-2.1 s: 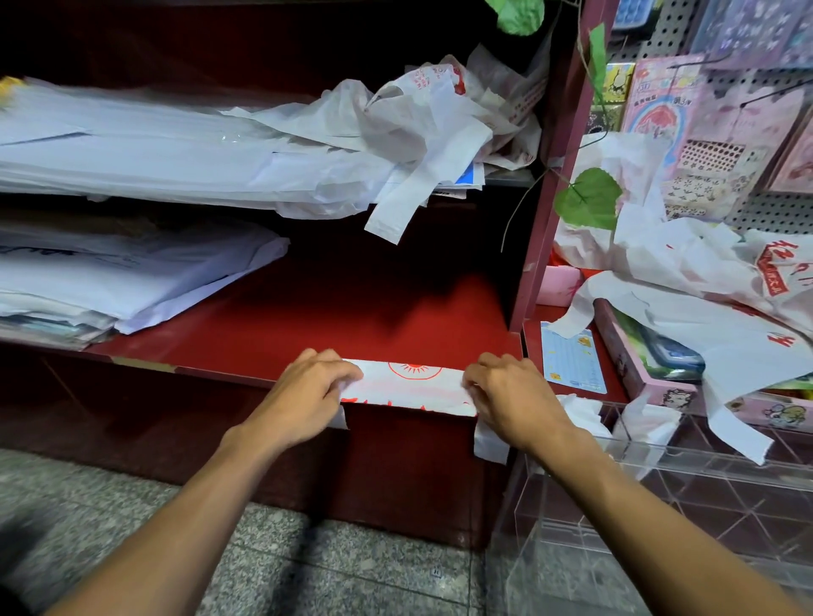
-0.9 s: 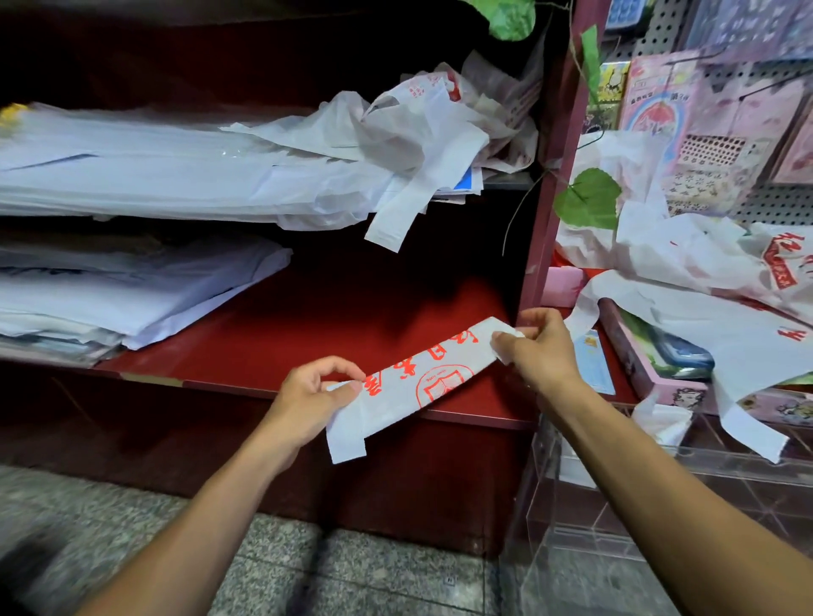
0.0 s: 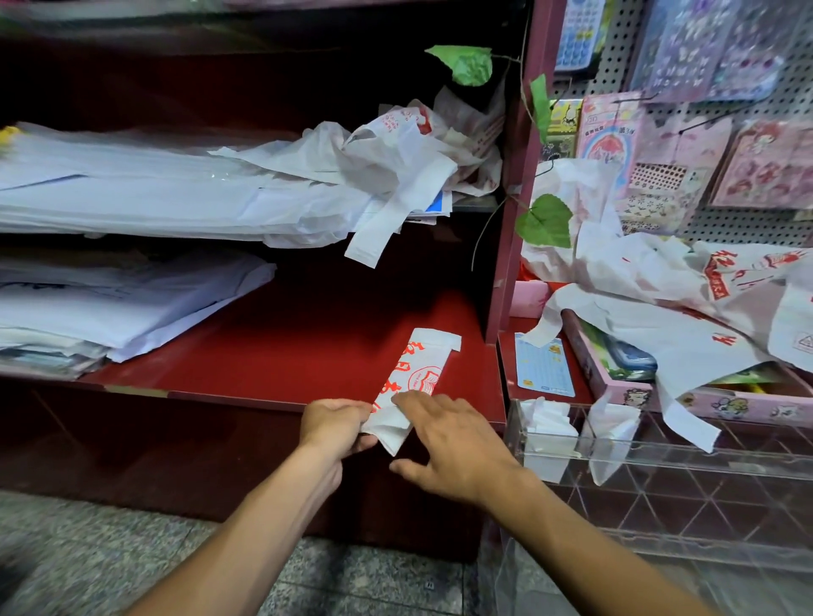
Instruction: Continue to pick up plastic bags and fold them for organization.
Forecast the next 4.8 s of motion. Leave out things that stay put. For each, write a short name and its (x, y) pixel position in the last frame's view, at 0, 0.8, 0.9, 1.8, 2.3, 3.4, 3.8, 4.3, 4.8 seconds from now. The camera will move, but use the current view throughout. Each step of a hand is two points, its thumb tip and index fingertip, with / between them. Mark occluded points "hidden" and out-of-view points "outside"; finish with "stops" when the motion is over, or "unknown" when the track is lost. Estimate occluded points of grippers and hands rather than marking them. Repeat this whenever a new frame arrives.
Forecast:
folded white plastic bag with red print: (413, 381) (427, 376) (428, 377) (417, 378) (408, 380) (414, 384) (414, 392) (421, 386) (424, 395)
left hand: (369, 414)/(380, 408) (394, 446)/(416, 410) (397, 437)/(416, 410) (400, 401)/(401, 392) (394, 418)/(407, 386) (386, 397)/(395, 379) (386, 419)/(399, 388) (408, 389)/(407, 379) (402, 415)/(409, 401)
right hand: (401, 457)/(400, 398) (437, 449)/(432, 406) (436, 446)/(436, 420) (440, 396)/(447, 373) (428, 416)/(430, 392) (444, 403)/(425, 390) (434, 415)/(422, 394) (437, 389)/(441, 390) (481, 393)/(446, 366)

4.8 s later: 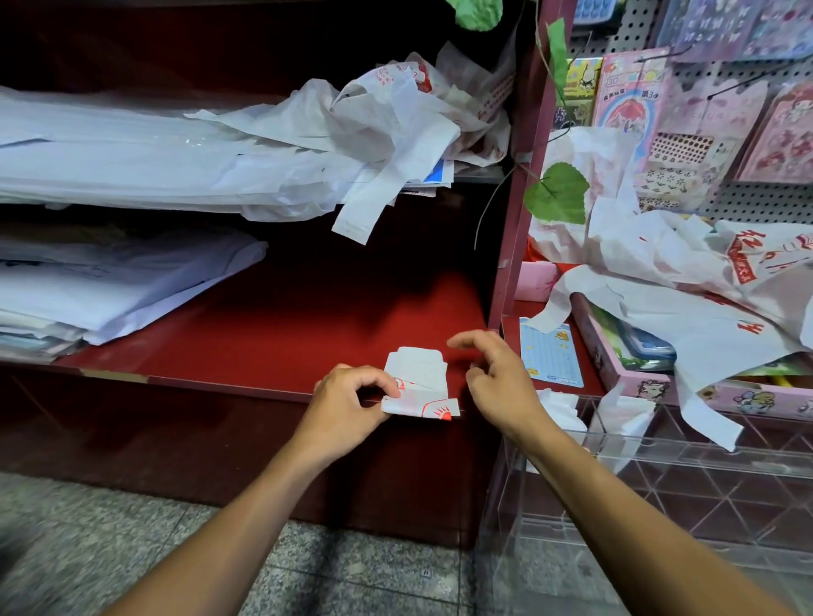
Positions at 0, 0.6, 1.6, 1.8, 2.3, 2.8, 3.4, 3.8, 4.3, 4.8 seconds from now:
folded white plastic bag with red print: (419, 385) (425, 386) (425, 377) (421, 383) (431, 375) (469, 369) (688, 352) (685, 411) (630, 428) (632, 431)
left hand: (396, 406)/(403, 391) (404, 413)/(405, 400) (404, 371)/(395, 381) (398, 381)/(393, 351) (424, 380)/(422, 388) (465, 373)/(467, 364) (597, 402)/(601, 387) (653, 442)/(621, 418) (633, 445)/(610, 396) (633, 438)/(621, 400)
right hand: (482, 383)/(444, 353) (478, 394)/(441, 362) (435, 386)/(432, 388) (436, 383)/(445, 339) (439, 378)/(443, 386) (480, 378)/(478, 370) (691, 361)/(700, 348) (723, 415)/(692, 385) (660, 420)/(637, 392) (658, 411)/(659, 415)

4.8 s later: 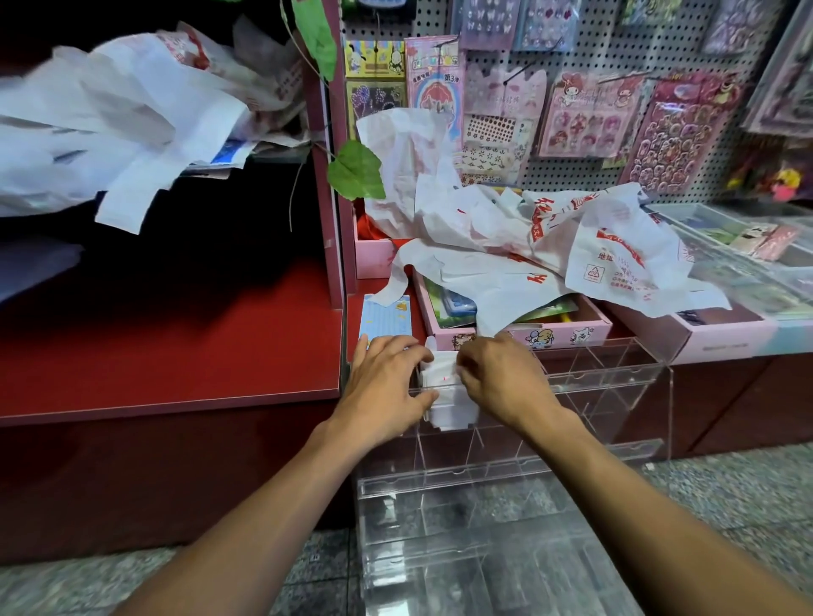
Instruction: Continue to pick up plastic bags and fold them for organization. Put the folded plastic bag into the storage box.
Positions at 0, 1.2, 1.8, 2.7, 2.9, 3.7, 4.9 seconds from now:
white plastic bag with red logo and handles: (495, 282) (479, 295) (383, 303) (220, 333) (215, 348) (194, 353) (178, 375)
left hand: (440, 387)/(432, 356) (407, 312)/(410, 315) (325, 347)/(325, 313) (77, 385)/(74, 325) (166, 455)/(192, 370) (103, 413)/(109, 393) (66, 449)/(76, 420)
right hand: (462, 360)/(465, 363) (463, 359)/(423, 326) (459, 340)/(466, 275) (290, 392)/(277, 373) (221, 425)/(215, 393) (297, 383)/(280, 375) (265, 393)/(251, 377)

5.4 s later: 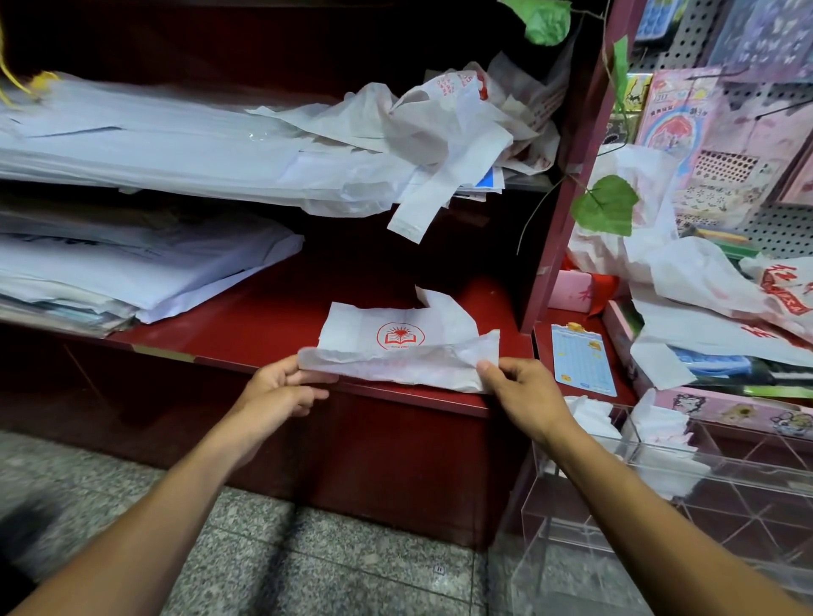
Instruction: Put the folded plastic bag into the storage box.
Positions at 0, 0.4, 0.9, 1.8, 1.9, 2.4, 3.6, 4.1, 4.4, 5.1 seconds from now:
white plastic bag with red logo and handles: (401, 345) (401, 348) (401, 351) (405, 347) (408, 348) (411, 356) (402, 366) (421, 359) stops
left hand: (321, 388)/(332, 367) (318, 362)/(315, 375) (320, 378)/(317, 383) (338, 366)/(327, 373) (336, 368)/(325, 376) (333, 369)/(324, 375) (327, 391)/(347, 357) (349, 396)/(351, 357) (339, 386)/(349, 346) (356, 327)/(358, 312)
right hand: (479, 359)/(502, 393) (475, 355)/(499, 390) (479, 360)/(493, 345) (484, 371)/(505, 332) (486, 369)/(513, 335) (492, 387)/(495, 363) (497, 383)/(478, 355) (518, 392)/(501, 370) (521, 381)/(501, 346) (453, 384)/(444, 386)

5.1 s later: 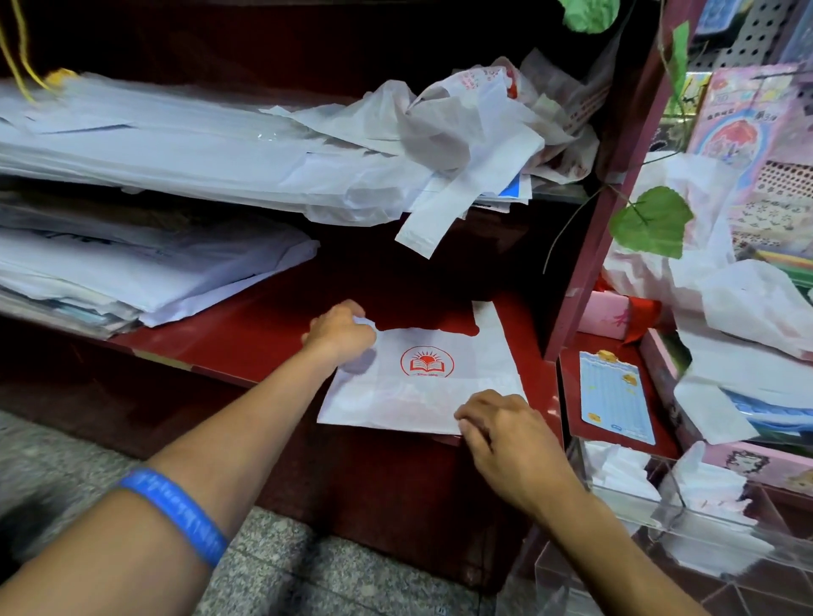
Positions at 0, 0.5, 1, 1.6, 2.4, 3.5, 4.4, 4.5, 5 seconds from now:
white plastic bag with red logo and handles: (427, 376) (430, 374) (444, 372) (433, 385) (434, 383) (426, 393) (416, 403) (416, 401) (419, 392)
left hand: (363, 341)/(366, 325) (367, 305)/(376, 299) (394, 434)/(403, 399) (341, 434)/(372, 381) (355, 378)/(344, 359) (340, 390)/(351, 383) (332, 409)/(346, 394) (331, 394)/(341, 385) (341, 359)/(342, 354)
right hand: (463, 415)/(454, 415) (463, 417)/(455, 404) (472, 440)/(474, 405) (478, 449)/(481, 395) (519, 402)/(535, 370) (516, 412)/(508, 395) (483, 445)/(481, 411) (495, 423)/(499, 421) (523, 390)/(513, 388)

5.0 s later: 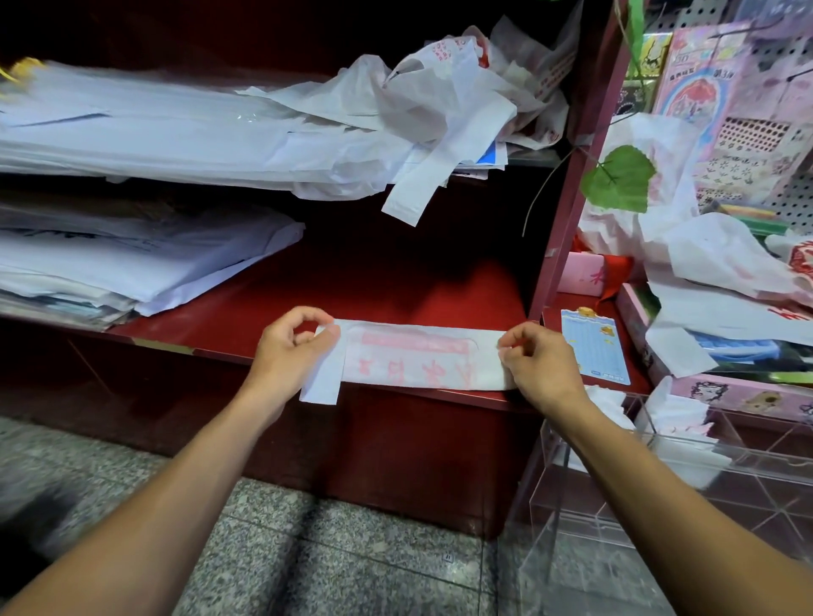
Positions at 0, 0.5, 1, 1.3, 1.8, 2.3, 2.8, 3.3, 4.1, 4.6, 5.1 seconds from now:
white plastic bag with red logo and handles: (413, 357) (408, 360) (409, 362) (412, 361) (396, 355) (412, 352) (416, 353) (411, 338) (423, 329) (425, 328) (406, 313)
left hand: (337, 332)/(338, 327) (329, 349)/(328, 331) (336, 345)/(332, 346) (338, 365)/(329, 337) (332, 376)/(337, 324) (336, 362)/(366, 342) (347, 359)/(369, 331) (361, 356)/(351, 278) (318, 338)/(337, 330) (365, 340)/(346, 307) (345, 353)/(339, 319)
right hand: (509, 348)/(500, 346) (485, 365)/(484, 341) (492, 345)/(500, 346) (487, 348)/(499, 347) (449, 361)/(454, 330) (437, 367)/(456, 325) (440, 370)/(455, 338) (466, 344)/(463, 336) (470, 370)/(479, 316) (456, 364)/(475, 319) (459, 334)/(467, 308)

